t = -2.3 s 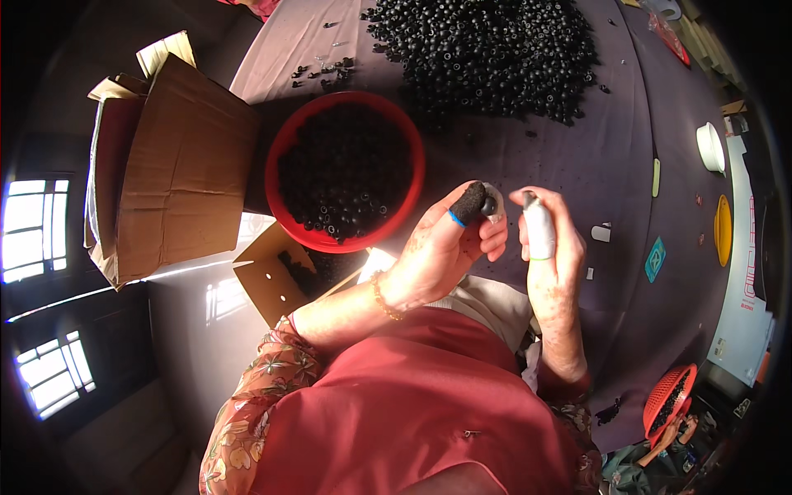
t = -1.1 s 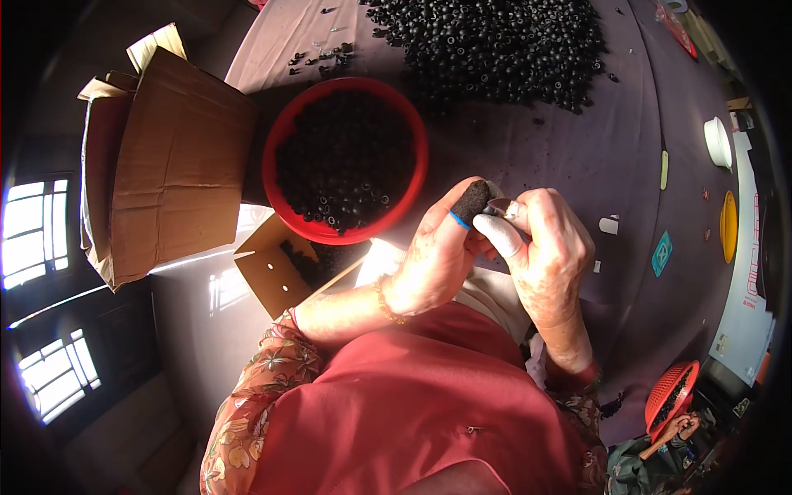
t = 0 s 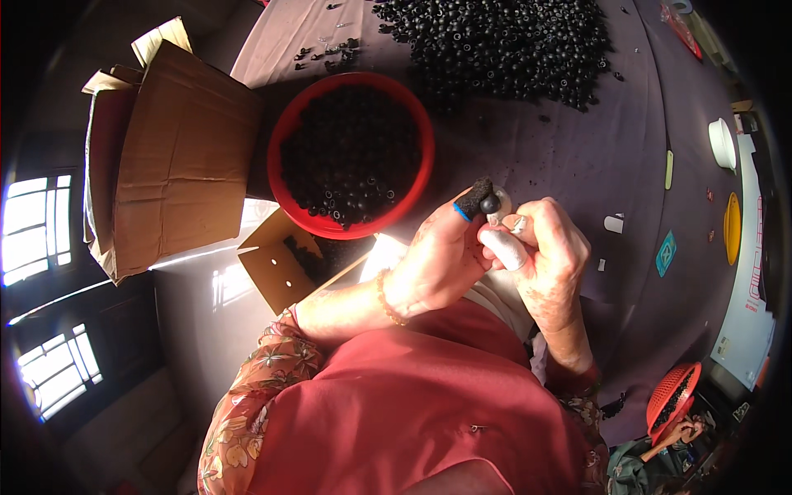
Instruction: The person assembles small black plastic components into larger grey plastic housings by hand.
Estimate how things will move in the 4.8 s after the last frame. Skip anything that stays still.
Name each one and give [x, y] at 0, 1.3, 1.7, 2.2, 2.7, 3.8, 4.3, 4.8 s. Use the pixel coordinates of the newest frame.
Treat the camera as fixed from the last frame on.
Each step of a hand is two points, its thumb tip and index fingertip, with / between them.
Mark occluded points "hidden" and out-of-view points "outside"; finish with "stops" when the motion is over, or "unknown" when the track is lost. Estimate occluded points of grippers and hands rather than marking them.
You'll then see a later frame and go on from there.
small trimming knife with taped wooden handle: [520, 225] [542, 202] [540, 185] [546, 171] [517, 188] [510, 141] [515, 196] [533, 205]
small black plastic cap: hidden hidden hidden hidden hidden [490, 140] [509, 184] [510, 200]
left hand: [479, 186]/[492, 211] [468, 184]/[500, 204] [392, 174]/[403, 158] [444, 215]/[470, 180] [493, 243]/[518, 212] [469, 176]/[472, 164] [498, 187]/[504, 188] [493, 193]/[512, 205]
right hand: [477, 232]/[521, 232] [516, 200]/[529, 208] [509, 189]/[531, 196] [522, 162]/[527, 157] [511, 203]/[510, 172] [497, 149]/[500, 135] [517, 194]/[521, 176] [505, 213]/[509, 194]

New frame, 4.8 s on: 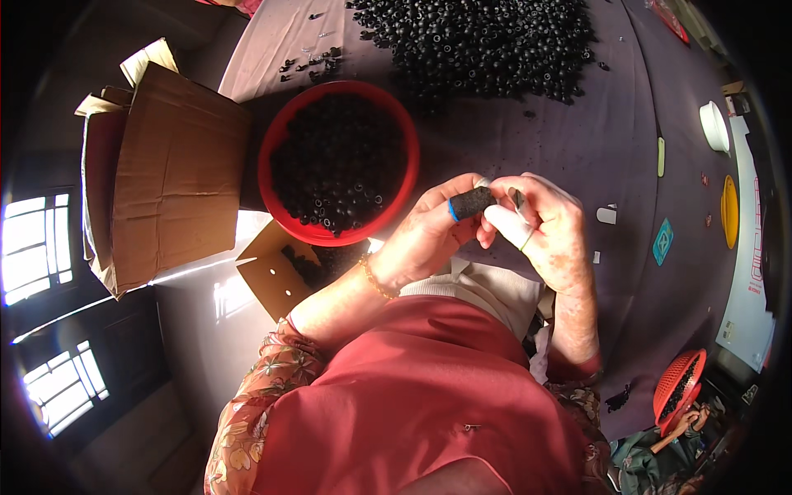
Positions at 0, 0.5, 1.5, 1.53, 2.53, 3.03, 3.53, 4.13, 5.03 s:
small trimming knife with taped wooden handle: [517, 202] [520, 173] [495, 203] [495, 203] [480, 209] [497, 221] [505, 207] [481, 195] [456, 97]
small black plastic cap: [494, 198] [470, 183] [474, 201] [475, 201] [460, 202] [464, 204] [468, 198] [456, 197] hidden
left hand: [475, 192]/[496, 202] [453, 171]/[472, 193] [455, 183]/[482, 184] [456, 183]/[482, 184] [450, 192]/[466, 204] [451, 186]/[469, 208] [451, 183]/[473, 196] [440, 199]/[465, 196] [338, 193]/[345, 160]
right hand: [490, 211]/[492, 192] [521, 185]/[509, 184] [458, 213]/[499, 208] [458, 213]/[499, 208] [453, 218]/[488, 216] [457, 237]/[495, 230] [471, 213]/[496, 216] [458, 206]/[477, 219] [439, 107]/[457, 105]

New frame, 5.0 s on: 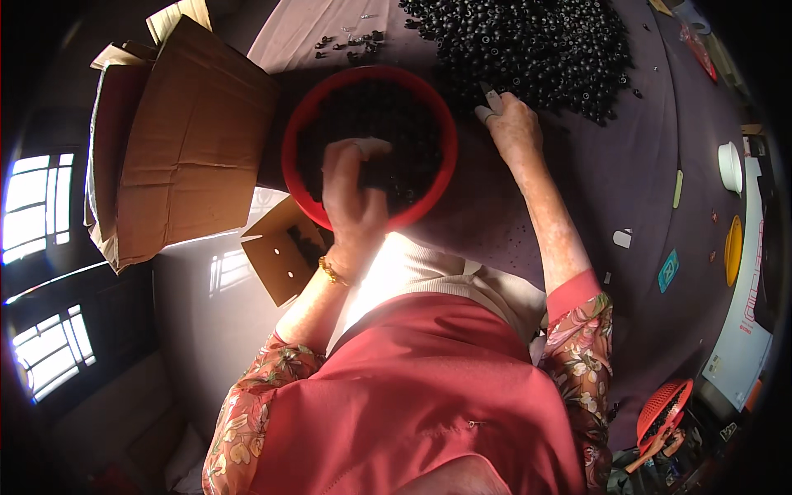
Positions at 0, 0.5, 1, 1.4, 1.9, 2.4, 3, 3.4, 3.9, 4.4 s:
small trimming knife with taped wooden handle: [494, 101] [518, 134] [549, 216] [542, 224] [560, 215] [541, 216] [556, 221] [545, 214] [543, 213] [564, 216]
left hand: [370, 182]/[383, 150] [464, 193]/[469, 184] [515, 198]/[535, 208] [513, 200]/[534, 211] [506, 193]/[528, 215] [512, 203]/[532, 211] [519, 198]/[534, 214] [515, 193]/[537, 207] [514, 196]/[533, 204] [511, 191]/[517, 220]
right hand: [477, 108]/[493, 109] [496, 144]/[506, 137] [522, 220]/[528, 200] [520, 223]/[529, 198] [524, 224]/[544, 208] [507, 221]/[544, 222] [515, 223]/[550, 223] [510, 216]/[549, 217] [511, 213]/[545, 217] [537, 216]/[546, 218]

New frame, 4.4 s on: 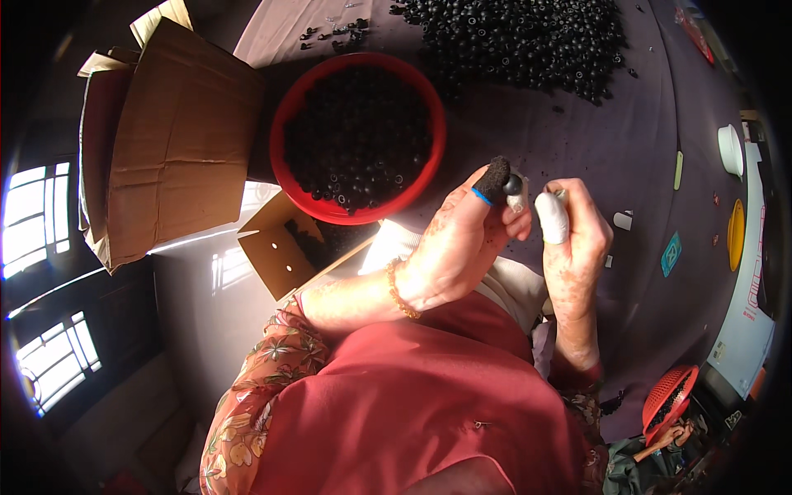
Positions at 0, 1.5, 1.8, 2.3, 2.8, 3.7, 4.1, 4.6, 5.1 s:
small trimming knife with taped wooden handle: [559, 196] [515, 131] [550, 201] [559, 205] [555, 196] [537, 200] [533, 206] [529, 223] [542, 191]
small black plastic cap: hidden [488, 128] [518, 176] [529, 186] [521, 179] [515, 198] [513, 204] [510, 210] [492, 190]
left hand: [501, 169]/[510, 200] [403, 151]/[420, 138] [495, 160]/[513, 173] [508, 176]/[525, 179] [500, 176]/[518, 178] [499, 186]/[523, 184] [497, 197]/[521, 191] [496, 192]/[518, 203] [478, 166]/[488, 201]
right hand: [531, 195]/[541, 198] [493, 133]/[493, 123] [524, 188]/[527, 167] [526, 195]/[533, 172] [523, 190]/[526, 181] [495, 209]/[540, 208] [495, 215]/[538, 215] [498, 226]/[533, 231] [514, 197]/[526, 204]

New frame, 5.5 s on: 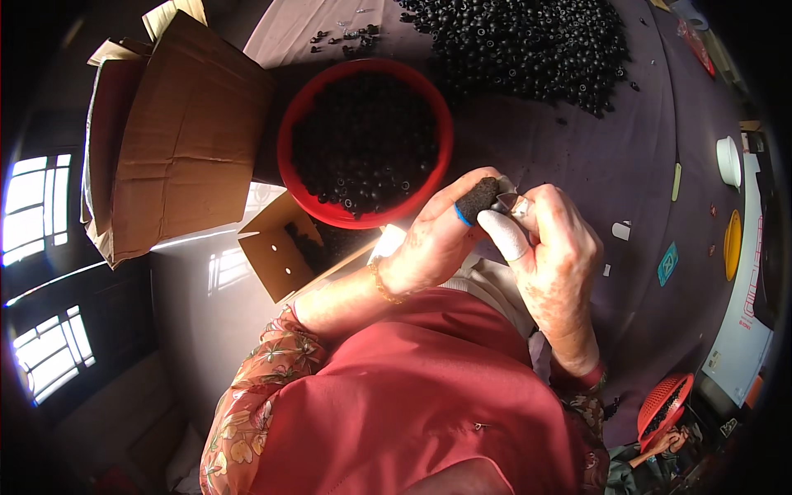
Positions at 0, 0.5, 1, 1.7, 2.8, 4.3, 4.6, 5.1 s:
small trimming knife with taped wooden handle: [520, 207] [518, 214] [525, 211] [524, 214] [550, 202] [546, 197] [546, 208] [542, 219]
small black plastic cap: [499, 205] [500, 209] [502, 210] [501, 212] [483, 196] hidden hidden hidden
small black plastic cap: hidden hidden hidden hidden hidden [523, 194] [522, 195] [518, 217]
left hand: [482, 194]/[507, 192] [488, 197]/[512, 199] [485, 192]/[511, 198] [488, 193]/[513, 203] [468, 177]/[494, 211] [509, 197]/[528, 195] [501, 185]/[524, 183] [505, 192]/[529, 206]
right hand: [479, 217]/[525, 215] [482, 219]/[527, 222] [484, 217]/[529, 220] [482, 219]/[529, 221] [533, 202]/[544, 186] [515, 206]/[523, 186] [524, 207]/[529, 187] [510, 220]/[544, 218]

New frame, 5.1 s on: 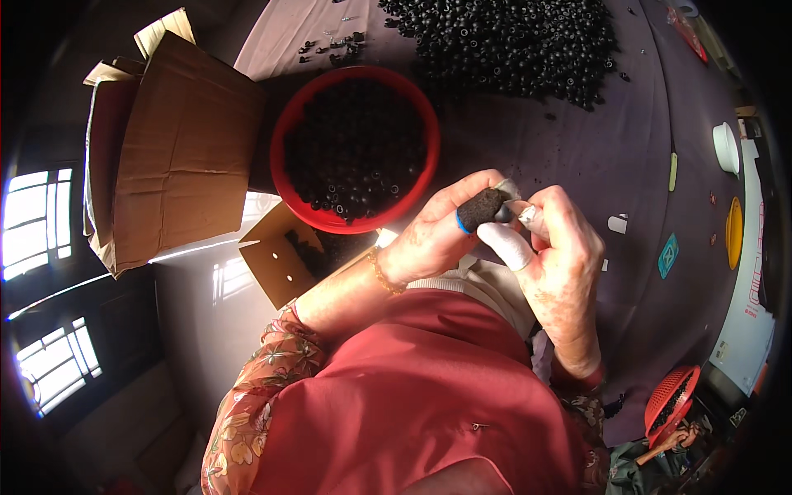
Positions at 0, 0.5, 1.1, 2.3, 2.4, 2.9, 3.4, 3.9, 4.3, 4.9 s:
small trimming knife with taped wooden handle: [528, 215] [515, 215] [512, 215] [526, 217] [530, 211] [504, 203] [482, 204] [478, 206] [474, 209] [509, 198]
small black plastic cap: [502, 214] [492, 206] [489, 209] [480, 205] [479, 206] [468, 210] [446, 194] [450, 203] [452, 209] [448, 201]
left hand: [487, 190]/[515, 202] [471, 195]/[502, 191] [472, 199]/[498, 193] [462, 180]/[496, 201] [461, 179]/[496, 199] [456, 183]/[475, 205] [423, 183]/[463, 179] [428, 192]/[467, 178] [437, 197]/[469, 194] [425, 188]/[473, 192]
right hand: [496, 218]/[530, 214] [479, 214]/[519, 218] [474, 220]/[515, 220] [490, 220]/[510, 222] [495, 216]/[511, 216] [476, 210]/[492, 207] [450, 211]/[480, 209] unknown

